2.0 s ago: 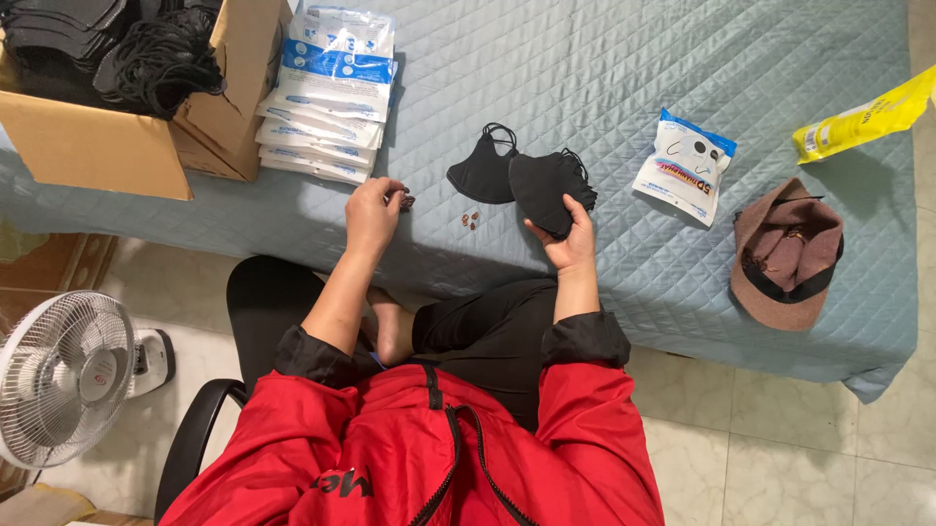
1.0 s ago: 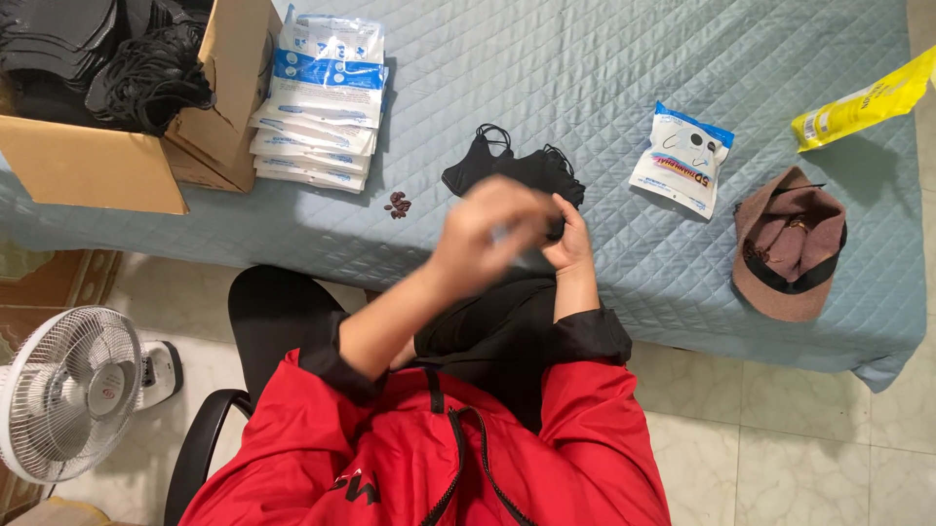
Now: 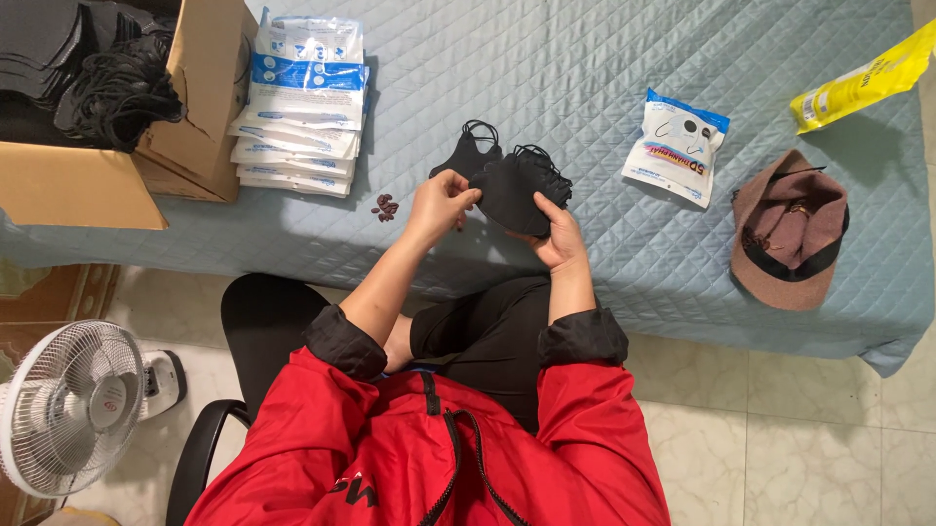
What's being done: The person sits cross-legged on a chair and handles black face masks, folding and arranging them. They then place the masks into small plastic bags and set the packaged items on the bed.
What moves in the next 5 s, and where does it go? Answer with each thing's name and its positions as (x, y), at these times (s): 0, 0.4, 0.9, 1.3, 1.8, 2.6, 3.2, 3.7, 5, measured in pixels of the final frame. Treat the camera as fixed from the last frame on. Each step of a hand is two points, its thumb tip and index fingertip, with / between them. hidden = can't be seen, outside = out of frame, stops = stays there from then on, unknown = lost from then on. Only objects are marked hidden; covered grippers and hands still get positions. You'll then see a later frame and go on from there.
stack of black face masks: (522, 193) (530, 193) (565, 180) (556, 181) (547, 183) (537, 184) (521, 190) (525, 191) (556, 181)
black face mask: (513, 193) (507, 180) (485, 141) (473, 161) (474, 169) (469, 159) (469, 159) (469, 159) hidden
black face mask: hidden hidden hidden hidden hidden hidden hidden (518, 190) (475, 167)
left hand: (479, 195)/(470, 194) (470, 182)/(471, 181) (447, 156)/(447, 151) (441, 175)/(440, 164) (442, 172)/(444, 161) (439, 170)/(443, 161) (473, 169)/(473, 158) (480, 181)/(480, 175) (441, 165)/(441, 164)
right hand: (533, 193)/(527, 188) (540, 188)/(532, 188) (577, 181)/(565, 185) (570, 180)/(558, 187) (561, 181)/(551, 188) (554, 184)/(542, 189) (543, 184)/(528, 189) (539, 185)/(529, 189) (573, 176)/(550, 178)

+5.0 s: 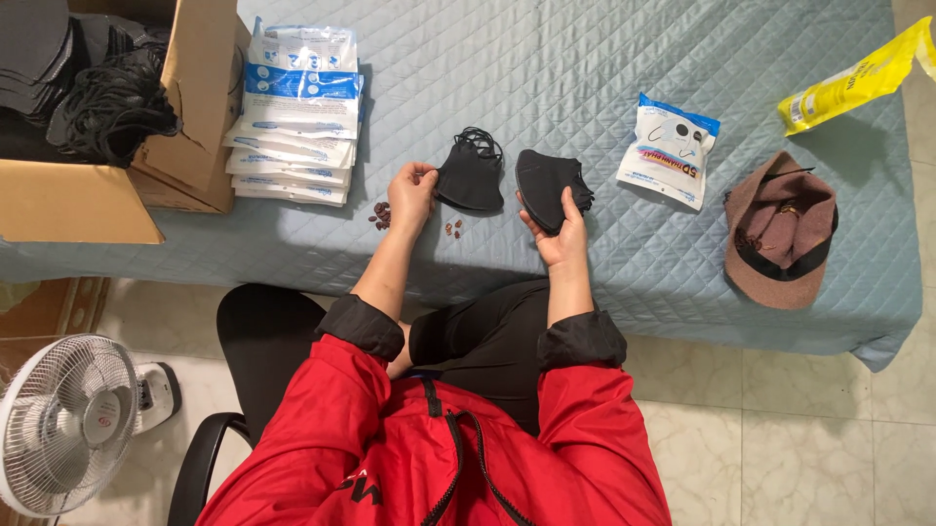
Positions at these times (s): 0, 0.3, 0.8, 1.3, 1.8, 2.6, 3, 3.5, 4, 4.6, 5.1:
stack of black face masks: (550, 187) (548, 188) (546, 188) (543, 187) (543, 188) (524, 192) (519, 197) (519, 198) (539, 201) (537, 191) (516, 195)
black face mask: hidden hidden hidden hidden hidden hidden hidden (512, 197) (503, 177) (468, 175) (459, 178)
left hand: (435, 173)/(434, 172) (434, 173)/(435, 172) (432, 173)/(433, 172) (430, 174)/(431, 171) (430, 174)/(432, 171) (424, 175)/(427, 169) (482, 179)/(476, 157) (479, 191)/(474, 177) (470, 166)/(472, 158) (435, 174)/(437, 166) (449, 192)/(437, 154)
right hand: (566, 182)/(544, 184) (562, 181)/(542, 185) (560, 179)/(540, 185) (558, 179)/(538, 185) (557, 179)/(536, 185) (553, 182)/(524, 186) (540, 186)/(514, 192) (537, 187)/(519, 193) (554, 179)/(532, 186) (556, 178)/(533, 186) (536, 185)/(516, 193)

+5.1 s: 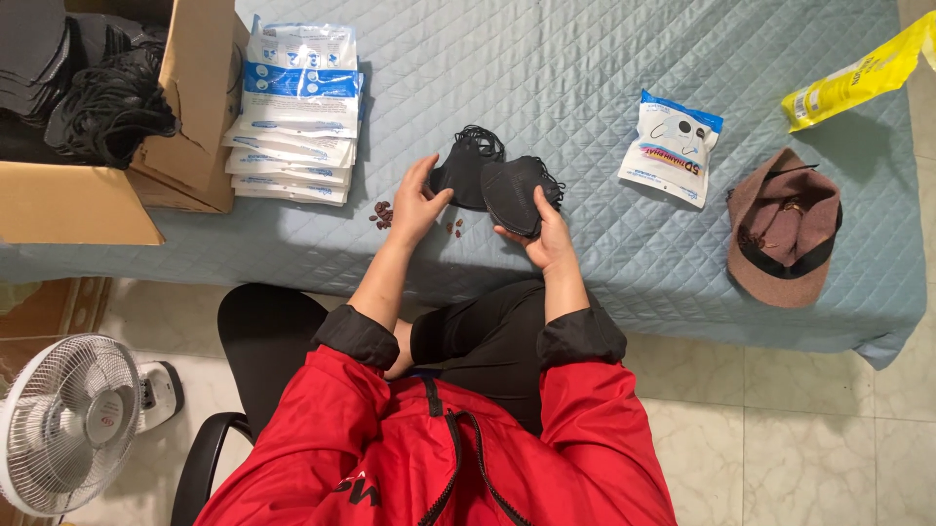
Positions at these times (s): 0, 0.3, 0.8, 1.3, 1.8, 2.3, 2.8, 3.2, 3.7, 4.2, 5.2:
left hand: (449, 191)/(437, 153) (449, 202)/(437, 155) (444, 185)/(432, 167) outside outside outside outside (466, 218)/(470, 211) (451, 220)/(451, 219) (455, 202)/(455, 189) (476, 190)/(469, 181)

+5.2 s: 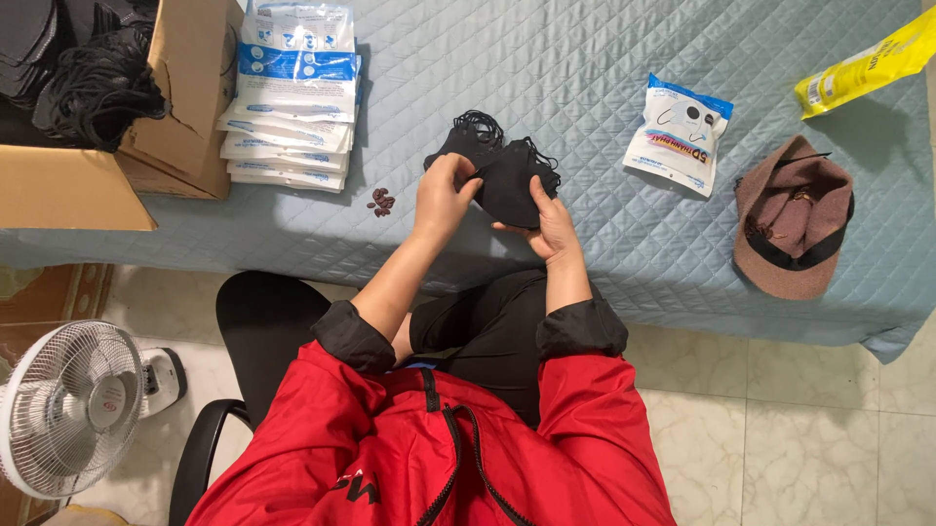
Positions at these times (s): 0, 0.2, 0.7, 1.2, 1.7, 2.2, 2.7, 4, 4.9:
stack of black face masks: (513, 184) (518, 184) (560, 169) (530, 171) (514, 174) (511, 176) (510, 182) (524, 174) (504, 181)
black face mask: (507, 184) (505, 178) (472, 156) (467, 162) (462, 149) (462, 149) (462, 149) hidden hidden
black face mask: hidden hidden hidden hidden hidden hidden (504, 178) (467, 157) (462, 138)
left hand: (480, 180)/(472, 171) (479, 185)/(476, 176) (437, 160)/(438, 154) (442, 163)/(441, 154) (463, 189)/(446, 143) (465, 196)/(445, 147) (473, 168)/(463, 145) (442, 162)/(441, 150) (471, 163)/(460, 140)
right hand: (532, 176)/(517, 179) (536, 173)/(519, 180) (586, 169)/(565, 175) (553, 167)/(536, 173) (536, 169)/(523, 171) (535, 170)/(521, 173) (531, 177)/(516, 178) (546, 162)/(523, 170) (531, 168)/(510, 178)

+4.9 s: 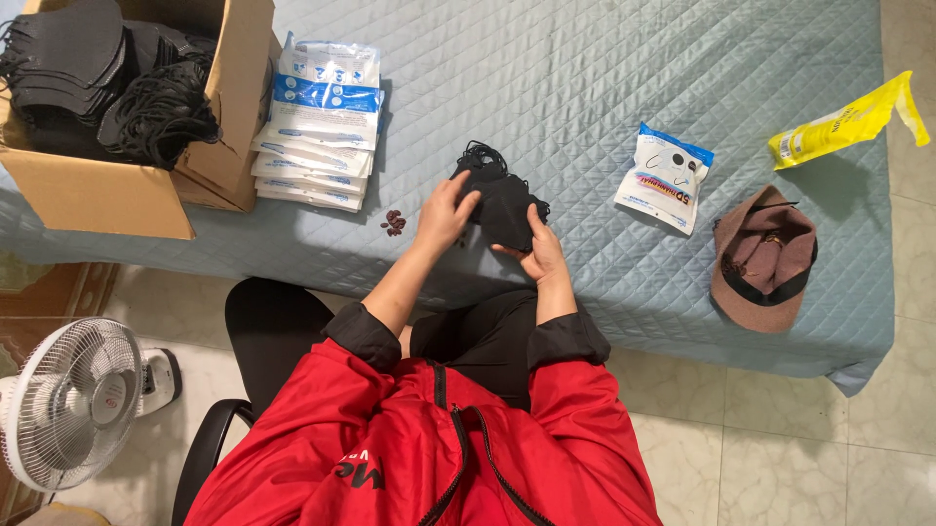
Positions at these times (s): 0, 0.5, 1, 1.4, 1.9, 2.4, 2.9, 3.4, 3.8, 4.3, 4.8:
stack of black face masks: (506, 212) (506, 212) (507, 213) (505, 212) (529, 210) (546, 197) (527, 201) stops
black face mask: (503, 212) (504, 212) (504, 213) (503, 212) (502, 185) (476, 187) (470, 192) (460, 192) stops
left hand: (478, 193)/(468, 172) (484, 205)/(475, 184) (484, 207)/(476, 184) (483, 209)/(474, 191) (473, 182)/(477, 170) (447, 190)/(447, 180) (445, 194)/(440, 182) (403, 189)/(402, 190) (394, 221)/(389, 216) (402, 205)/(404, 203) outside
right hand: (531, 202)/(512, 209) (528, 203)/(512, 212) (528, 202)/(511, 212) (526, 203)/(511, 212) (540, 201)/(531, 204) (563, 199)/(551, 203) (544, 200)/(535, 203) (539, 201)/(531, 202) stops

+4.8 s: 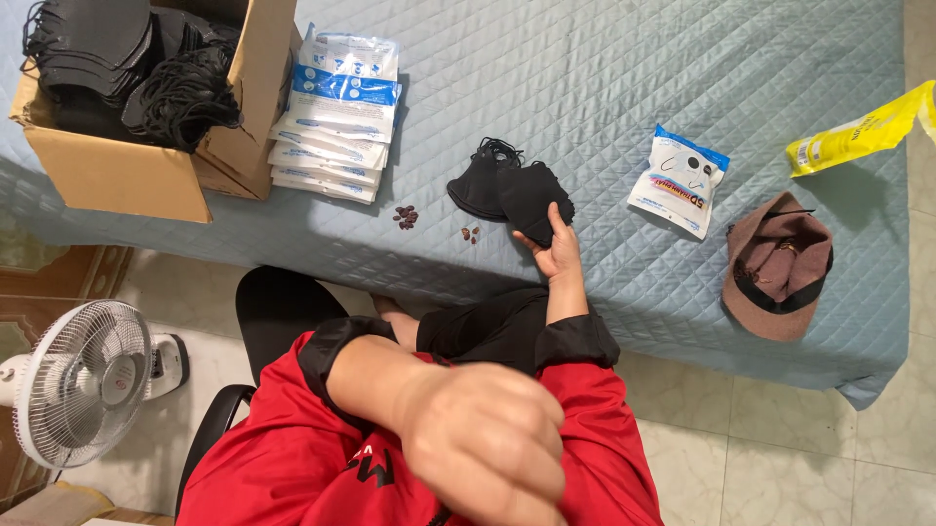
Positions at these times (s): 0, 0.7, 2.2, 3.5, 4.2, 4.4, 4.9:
left hand: (513, 521)/(558, 517) (556, 221)/(559, 215) (459, 183)/(460, 173) (469, 228)/(470, 219) (474, 244)/(485, 234) stops

